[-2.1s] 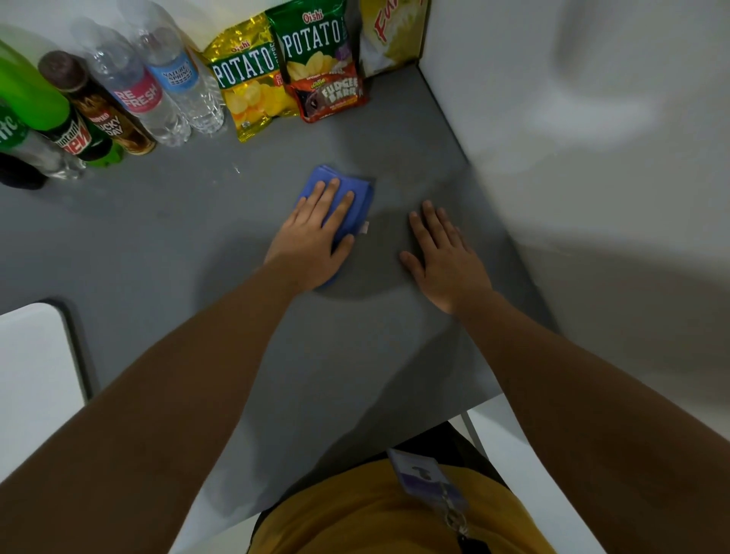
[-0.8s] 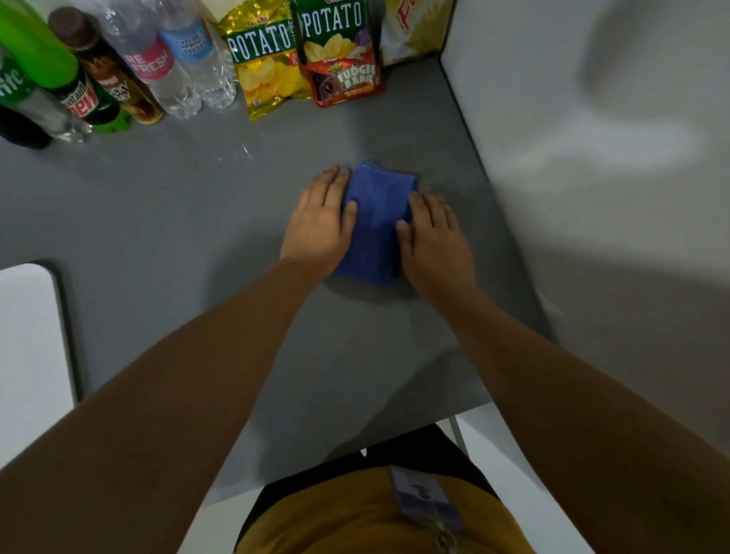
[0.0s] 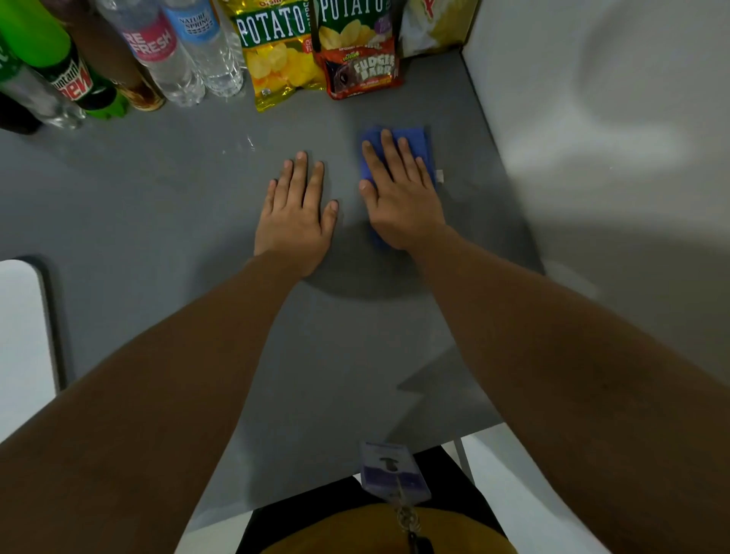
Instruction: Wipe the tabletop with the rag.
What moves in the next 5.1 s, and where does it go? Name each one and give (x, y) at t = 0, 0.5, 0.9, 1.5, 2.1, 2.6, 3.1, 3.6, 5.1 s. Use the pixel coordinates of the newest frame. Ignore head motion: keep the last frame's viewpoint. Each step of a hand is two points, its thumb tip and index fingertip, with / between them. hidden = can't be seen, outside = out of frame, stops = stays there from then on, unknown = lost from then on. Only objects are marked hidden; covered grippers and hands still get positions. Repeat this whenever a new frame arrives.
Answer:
folded blue rag: (398, 183) (423, 221) (401, 184) (456, 227) (452, 181) (467, 182) (422, 147) (442, 179) (333, 199)
left hand: (329, 201)/(311, 162) (330, 201)/(312, 162) (329, 202)/(312, 162) (329, 202)/(313, 163) (329, 201)/(312, 160) (330, 200)/(313, 159) (329, 201)/(313, 161) (329, 200)/(313, 160) (368, 194)/(338, 158)
right hand: (366, 183)/(373, 142) (388, 217)/(410, 182) (374, 187)/(376, 149) (419, 222)/(441, 188) (422, 180)/(430, 145) (436, 177)/(458, 141) (387, 146)/(398, 108) (416, 185)/(414, 149) (380, 173)/(383, 147)

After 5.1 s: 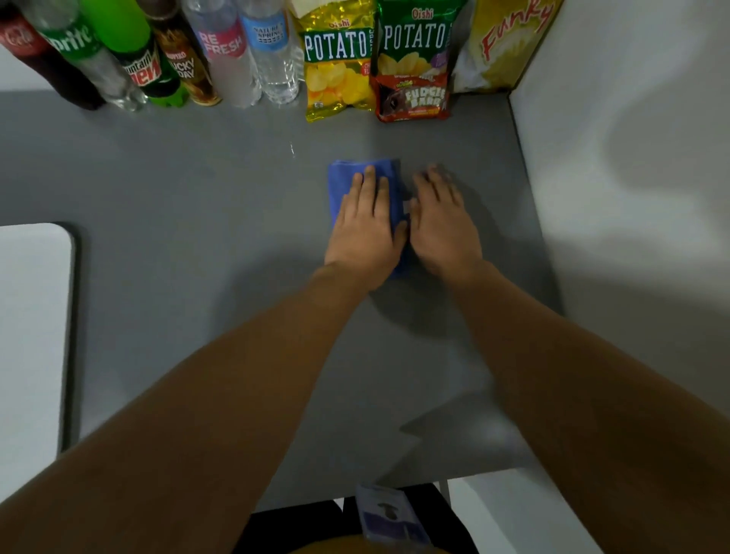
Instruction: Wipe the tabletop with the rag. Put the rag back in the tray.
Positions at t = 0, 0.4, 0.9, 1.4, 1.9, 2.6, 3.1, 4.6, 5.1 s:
folded blue rag: (365, 215) (327, 229) (220, 240) (218, 186) (219, 226) (222, 187) (236, 221) (294, 225) (290, 245)
left hand: (401, 216)/(377, 177) (356, 242)/(333, 198) (252, 252)/(221, 208) (250, 191)/(225, 147) (245, 243)/(224, 192) (255, 195)/(233, 148) (250, 242)/(248, 190) (281, 220)/(261, 216) (277, 231)/(277, 209)
right hand: (416, 198)/(421, 174) (395, 224)/(403, 189) (395, 225)/(404, 192) (396, 223)/(403, 191) (396, 225)/(404, 191) (394, 224)/(404, 189) (394, 225)/(404, 191) (392, 221)/(402, 190) (344, 190)/(351, 193)

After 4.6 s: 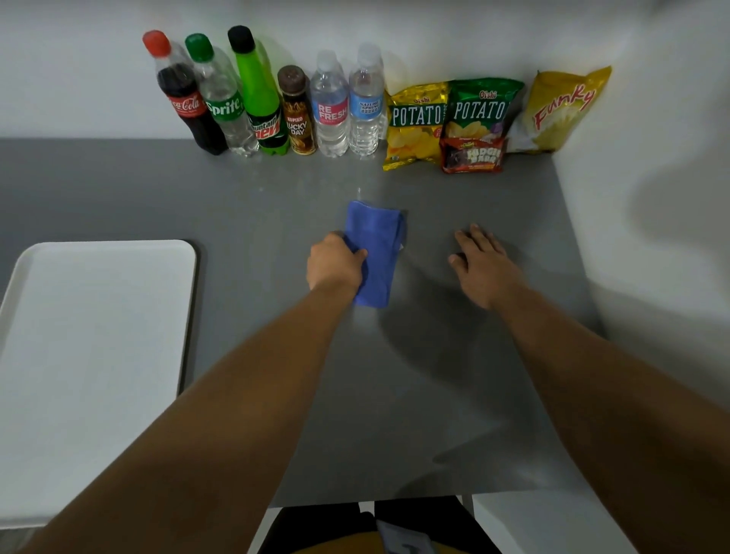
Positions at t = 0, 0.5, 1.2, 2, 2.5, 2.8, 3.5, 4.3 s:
folded blue rag: (372, 252) (374, 268) (348, 322) (267, 356) (117, 426) (79, 462) (107, 448) (111, 450)
left hand: (363, 248)/(344, 244) (366, 256)/(365, 238) (338, 310)/(336, 299) (219, 344)/(239, 334) (86, 398)/(125, 376) (36, 437)/(84, 412) (57, 420)/(50, 417) (47, 423)/(36, 428)
right hand: (454, 254)/(462, 229) (420, 226)/(422, 229) (368, 264)/(362, 276) (317, 323)/(311, 329) (270, 338)/(268, 354) (271, 356)/(266, 369) (265, 365)/(264, 364) (275, 365)/(270, 368)

